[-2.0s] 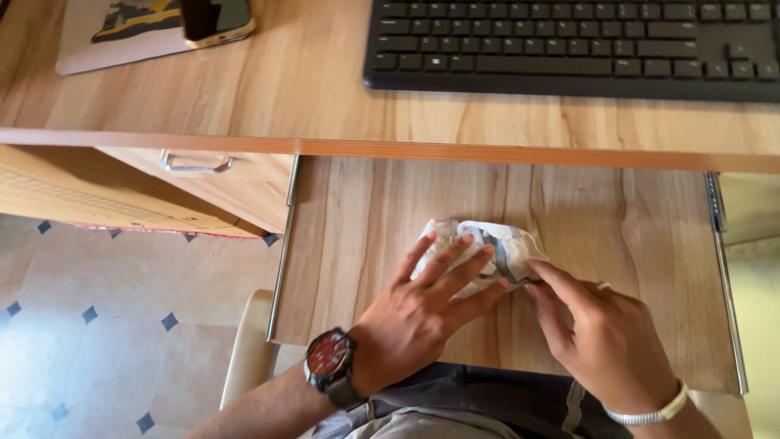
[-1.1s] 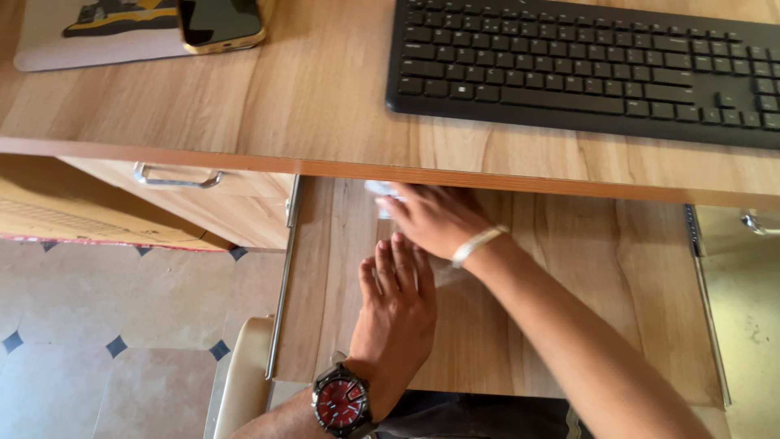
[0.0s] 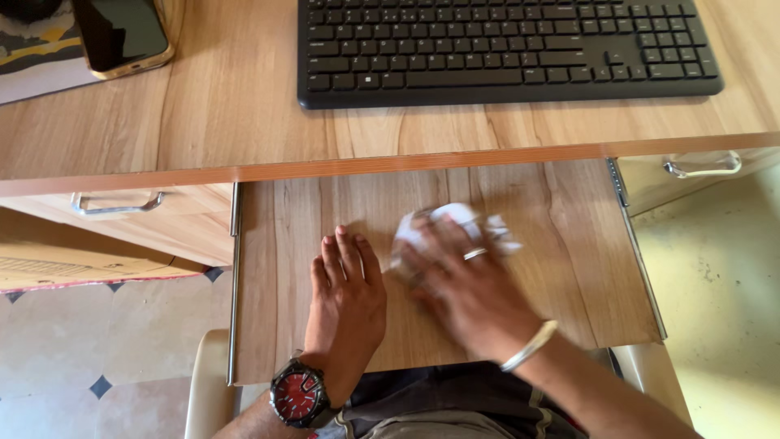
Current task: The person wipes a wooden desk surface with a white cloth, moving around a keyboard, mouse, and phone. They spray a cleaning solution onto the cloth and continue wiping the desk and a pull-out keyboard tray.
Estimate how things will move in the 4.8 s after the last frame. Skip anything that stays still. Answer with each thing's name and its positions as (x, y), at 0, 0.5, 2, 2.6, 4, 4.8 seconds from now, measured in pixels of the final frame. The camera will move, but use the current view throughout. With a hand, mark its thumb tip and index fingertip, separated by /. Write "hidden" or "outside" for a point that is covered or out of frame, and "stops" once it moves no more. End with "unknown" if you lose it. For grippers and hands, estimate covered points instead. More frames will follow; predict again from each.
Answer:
white cleaning cloth: (451, 232) (435, 289) (408, 270) (586, 303) (647, 243) (347, 297)
left hand: (366, 286)/(351, 237) (364, 280)/(351, 233) (419, 329)/(426, 274) (591, 369)/(615, 320) (648, 313)/(667, 248) (388, 368)/(345, 294)
right hand: (417, 295)/(403, 251) (394, 344)/(396, 287) (643, 307)/(649, 284) (651, 314)/(653, 287) (718, 277)/(719, 252) (511, 327)/(506, 290)

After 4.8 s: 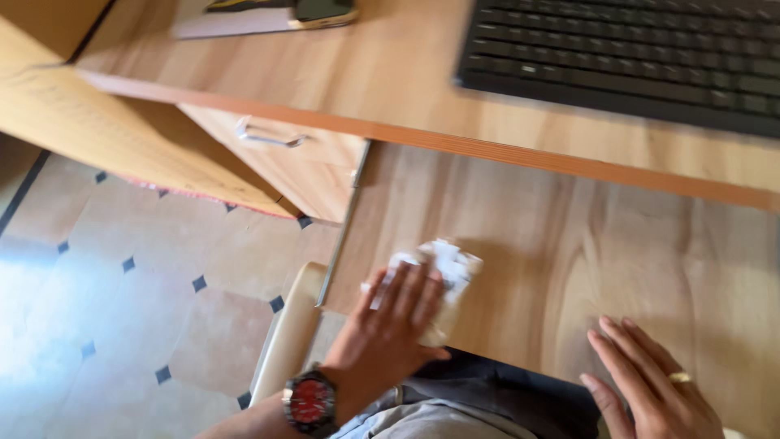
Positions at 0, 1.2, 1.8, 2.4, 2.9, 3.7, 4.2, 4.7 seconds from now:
white cleaning cloth: (433, 278) (451, 259) (428, 245) (391, 197) (436, 251) (444, 193) (446, 238) (454, 265)
left hand: (448, 359)/(433, 275) (469, 319)/(475, 293) (495, 356)/(498, 337) (506, 383)/(504, 368) (501, 384)/(498, 360) (495, 376)/(492, 356) (453, 297)/(461, 279) (432, 239)/(431, 213)
right hand: (589, 373)/(598, 333) (545, 363)/(558, 327) (433, 283)/(408, 234) (381, 245)/(366, 189) (447, 253)/(431, 233) (409, 233)/(401, 187) (429, 314)/(406, 270) (457, 271)/(451, 222)

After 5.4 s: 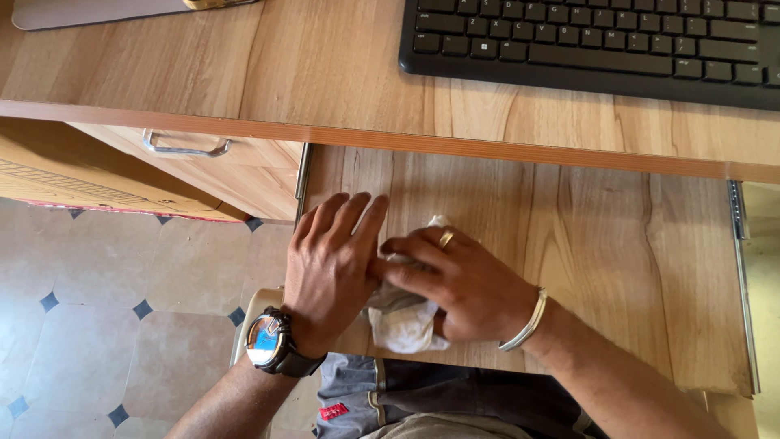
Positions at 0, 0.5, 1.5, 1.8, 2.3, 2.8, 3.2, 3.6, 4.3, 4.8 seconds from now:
white cleaning cloth: (408, 299) (413, 246) (440, 200) (405, 293) (389, 171) (364, 148) (354, 266) (456, 332) (349, 159) (368, 226)
left hand: (370, 248)/(380, 194) (365, 239)/(376, 197) (372, 244)/(375, 188) (406, 237)/(368, 188) (420, 248)/(360, 187) (435, 281)/(383, 232) (424, 340)/(411, 302) (444, 296)/(390, 233) (456, 305)/(397, 238) (485, 356)/(427, 323)
right hand: (411, 322)/(379, 267) (418, 286)/(396, 249) (430, 248)/(427, 196) (410, 339)/(387, 293) (403, 207)/(391, 154) (374, 156)/(373, 131) (403, 331)/(374, 322) (483, 338)/(421, 354) (337, 177)/(363, 163) (390, 266)/(342, 238)

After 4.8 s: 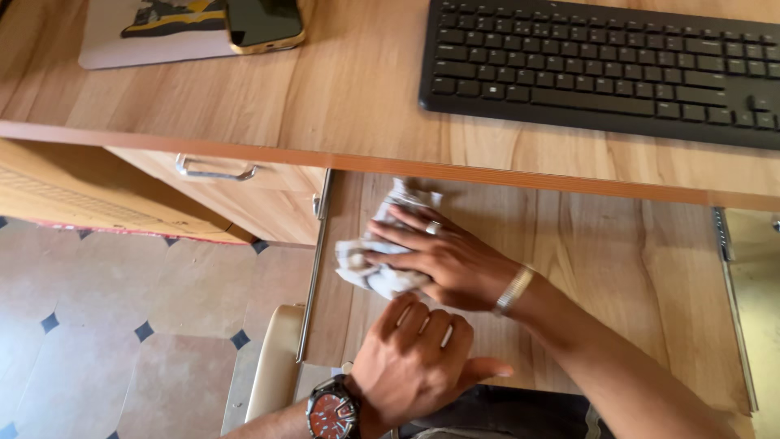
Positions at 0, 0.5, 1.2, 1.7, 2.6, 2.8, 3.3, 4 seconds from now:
white cleaning cloth: (388, 250) (473, 198) (440, 316) (498, 218) (442, 284) (450, 295) (358, 321) hidden
left hand: (502, 368)/(446, 339) (498, 381)/(459, 318) (436, 274)/(403, 229) (419, 262)/(379, 217) (462, 326)/(443, 269) (477, 348)/(476, 289) (364, 369)/(368, 316) (412, 184)/(406, 168)
right hand: (407, 288)/(364, 261) (469, 202)/(478, 182) (437, 363)/(397, 321) (490, 247)/(488, 196) (457, 345)/(452, 291) (511, 322)/(490, 300) (504, 332)/(488, 315) (501, 334)/(488, 320)

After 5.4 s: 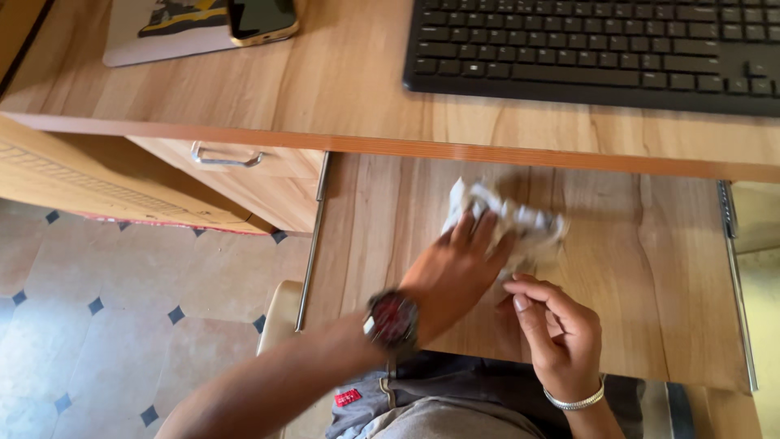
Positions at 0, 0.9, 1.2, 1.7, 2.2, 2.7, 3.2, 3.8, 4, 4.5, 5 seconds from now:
white cleaning cloth: (502, 226) (444, 269) (424, 284) (460, 171) (405, 272) (515, 267) (537, 302) (547, 317) (543, 315) (678, 295) (603, 304)
left hand: (478, 264)/(509, 226) (407, 169)/(426, 143) (404, 347)/(429, 295) (465, 191)/(480, 151) (383, 318)/(404, 281) (526, 315)/(534, 276) (498, 265)/(492, 213) (475, 260)/(491, 210) (471, 261)/(491, 214) stops
right hand: (519, 298)/(511, 284) (520, 299)/(511, 289) (508, 296)/(501, 286) (514, 300)/(507, 289) (518, 291)/(510, 281) (543, 292)/(547, 275) (454, 341)/(469, 301) (490, 331)/(497, 286) (480, 333)/(484, 291) (618, 279)/(650, 242) (548, 309)/(567, 267)

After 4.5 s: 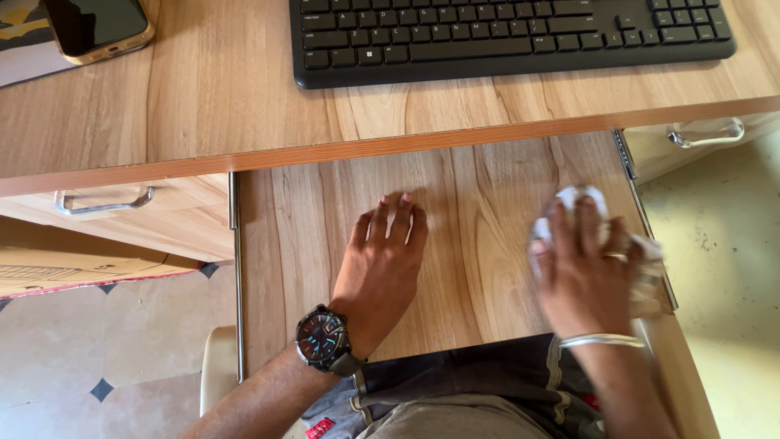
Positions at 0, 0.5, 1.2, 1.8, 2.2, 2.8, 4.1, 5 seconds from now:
white cleaning cloth: (591, 244) (533, 269) (526, 169) (354, 180) (495, 157) (369, 184) (363, 184) (456, 280)
left hand: (399, 253)/(412, 207) (403, 252)/(413, 208) (408, 257)/(408, 205) (412, 266)/(409, 223) (407, 261)/(414, 214) (406, 268)/(412, 229) (400, 269)/(411, 230) (403, 263)/(411, 212)
right hand: (540, 241)/(560, 200) (487, 286)/(495, 241) (482, 196)/(492, 132) (357, 177)/(321, 135) (492, 157)/(504, 157) (376, 184)/(361, 140) (373, 193)/(368, 156) (387, 392)/(434, 278)

